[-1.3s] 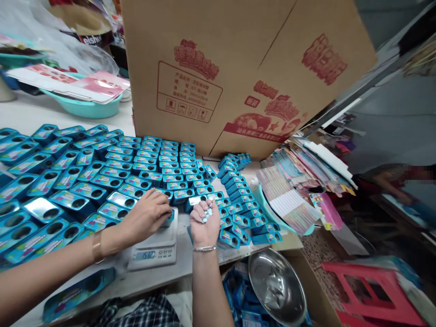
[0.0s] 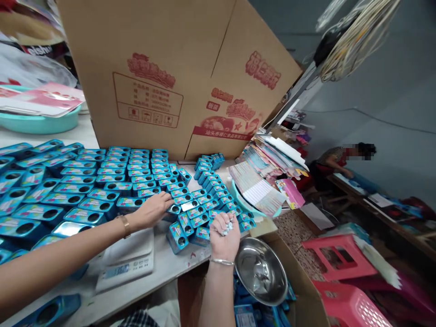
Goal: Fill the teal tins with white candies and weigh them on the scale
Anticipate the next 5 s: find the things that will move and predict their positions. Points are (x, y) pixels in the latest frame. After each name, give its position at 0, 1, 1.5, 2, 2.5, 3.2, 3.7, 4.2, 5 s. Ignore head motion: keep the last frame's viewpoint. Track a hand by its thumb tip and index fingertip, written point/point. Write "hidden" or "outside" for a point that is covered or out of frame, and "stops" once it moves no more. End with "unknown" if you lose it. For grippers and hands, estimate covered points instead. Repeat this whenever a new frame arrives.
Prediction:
handful of white candies: (227, 227) (185, 222) (172, 214) (165, 209) (160, 208) (147, 216) (145, 213) (162, 214) (173, 219)
teal tin: (42, 313) outside (121, 226) (118, 225) (118, 225) (127, 195) (130, 188) (125, 221) (124, 228)
left hand: (167, 212)/(173, 208) outside/(45, 293) (125, 229)/(121, 199) (29, 256)/outside (121, 237)/(118, 208) (124, 212)/(143, 207) (127, 206)/(145, 203) (127, 225)/(125, 213) (67, 316)/(83, 282)
right hand: (231, 213)/(232, 221) (188, 205)/(189, 213) (174, 198)/(175, 206) (169, 193)/(166, 199) (166, 193)/(160, 198) (154, 202)/(152, 204) (153, 200)/(151, 201) (167, 201)/(166, 203) (174, 205)/(177, 208)

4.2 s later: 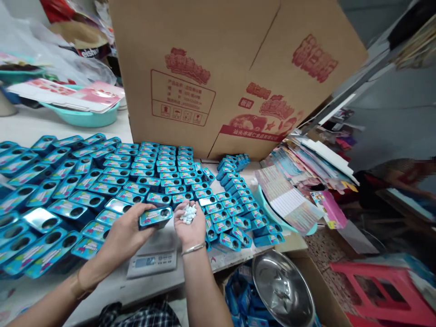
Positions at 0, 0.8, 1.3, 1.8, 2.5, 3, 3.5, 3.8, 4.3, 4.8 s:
handful of white candies: (189, 214) (201, 222) (199, 227) (188, 217) (190, 219) (176, 215) (181, 208) (180, 207) stops
left hand: (157, 221)/(156, 209) (106, 296)/(119, 268) (115, 275)/(137, 247) unknown
right hand: (194, 201)/(194, 204) (202, 208)/(205, 211) (202, 210)/(205, 215) (192, 201)/(191, 206) (193, 203)/(193, 209) (181, 200)/(181, 206) (190, 193)/(187, 198) (190, 191)/(185, 198) stops

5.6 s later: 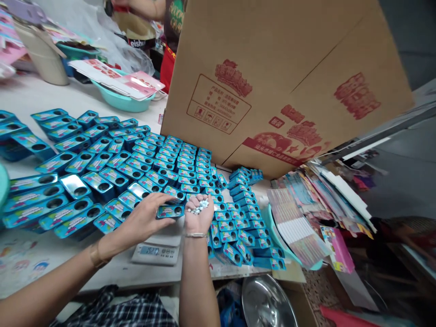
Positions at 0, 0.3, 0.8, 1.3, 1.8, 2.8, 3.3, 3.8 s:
handful of white candies: (200, 207) (199, 206) (199, 207) (212, 213) (215, 220) (223, 227) outside outside
teal tin: (170, 212) (170, 212) (173, 212) (176, 212) (163, 231) hidden hidden hidden
left hand: (174, 218)/(177, 201) (171, 216)/(173, 199) (188, 209)/(190, 209) (181, 208)/(179, 208) (152, 244)/(169, 228) unknown
right hand: (208, 194)/(205, 201) (207, 192)/(204, 199) (209, 194)/(206, 202) (218, 199)/(217, 206) (219, 206)/(222, 212) (246, 219)/(239, 212) (323, 321)/outside outside

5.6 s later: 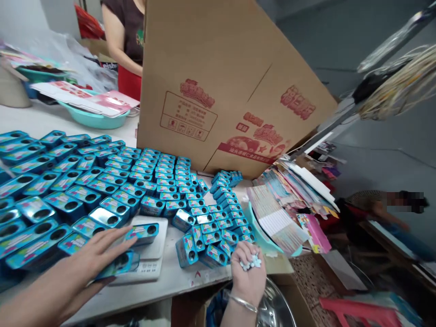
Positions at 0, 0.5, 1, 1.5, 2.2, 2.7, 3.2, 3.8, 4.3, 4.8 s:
handful of white candies: hidden (225, 242) (199, 231) (166, 219) (193, 221) (193, 220) (216, 228) (244, 248) (261, 261) (266, 263)
teal tin: (142, 233) (142, 233) (142, 233) (149, 229) (141, 230) (141, 230) (151, 224) (203, 163) hidden hidden
teal tin: (114, 265) (43, 291) (38, 287) stops
left hand: (112, 266)/(132, 242) (32, 317)/(68, 271) unknown

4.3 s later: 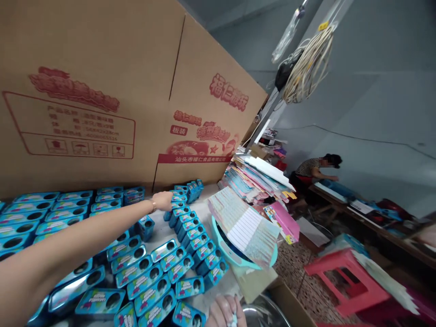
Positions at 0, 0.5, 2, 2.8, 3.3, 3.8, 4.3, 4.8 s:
handful of white candies: (233, 321) outside outside outside outside outside outside outside
teal tin: hidden (160, 197) outside outside outside outside outside outside
left hand: (174, 203)/(172, 197) (165, 197)/(165, 189) unknown
right hand: (236, 296)/(230, 317) (239, 308)/outside (79, 299)/(67, 324) (92, 309)/(74, 325) (74, 299)/(59, 315) (98, 296)/(85, 313) (80, 300)/(70, 318) (71, 293)/(52, 317)

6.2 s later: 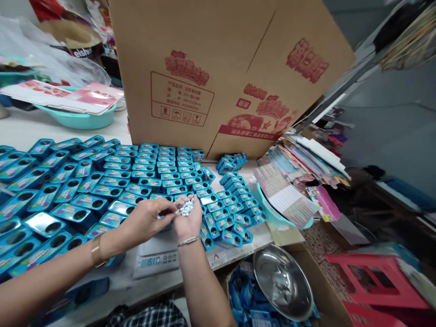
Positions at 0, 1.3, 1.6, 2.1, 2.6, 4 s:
handful of white candies: (186, 208) (188, 213) (190, 213) (211, 211) (255, 229) hidden
teal tin: hidden hidden hidden (162, 218) (210, 154) (231, 144)
left hand: (173, 215)/(176, 216) (178, 213)/(180, 213) (182, 213)/(182, 216) (167, 225)/(171, 211) (213, 155)/(211, 144) (233, 152)/(232, 136)
right hand: (194, 194)/(192, 199) (195, 198)/(193, 203) (195, 199)/(194, 204) (216, 199)/(218, 204) (259, 218)/(263, 223) unknown

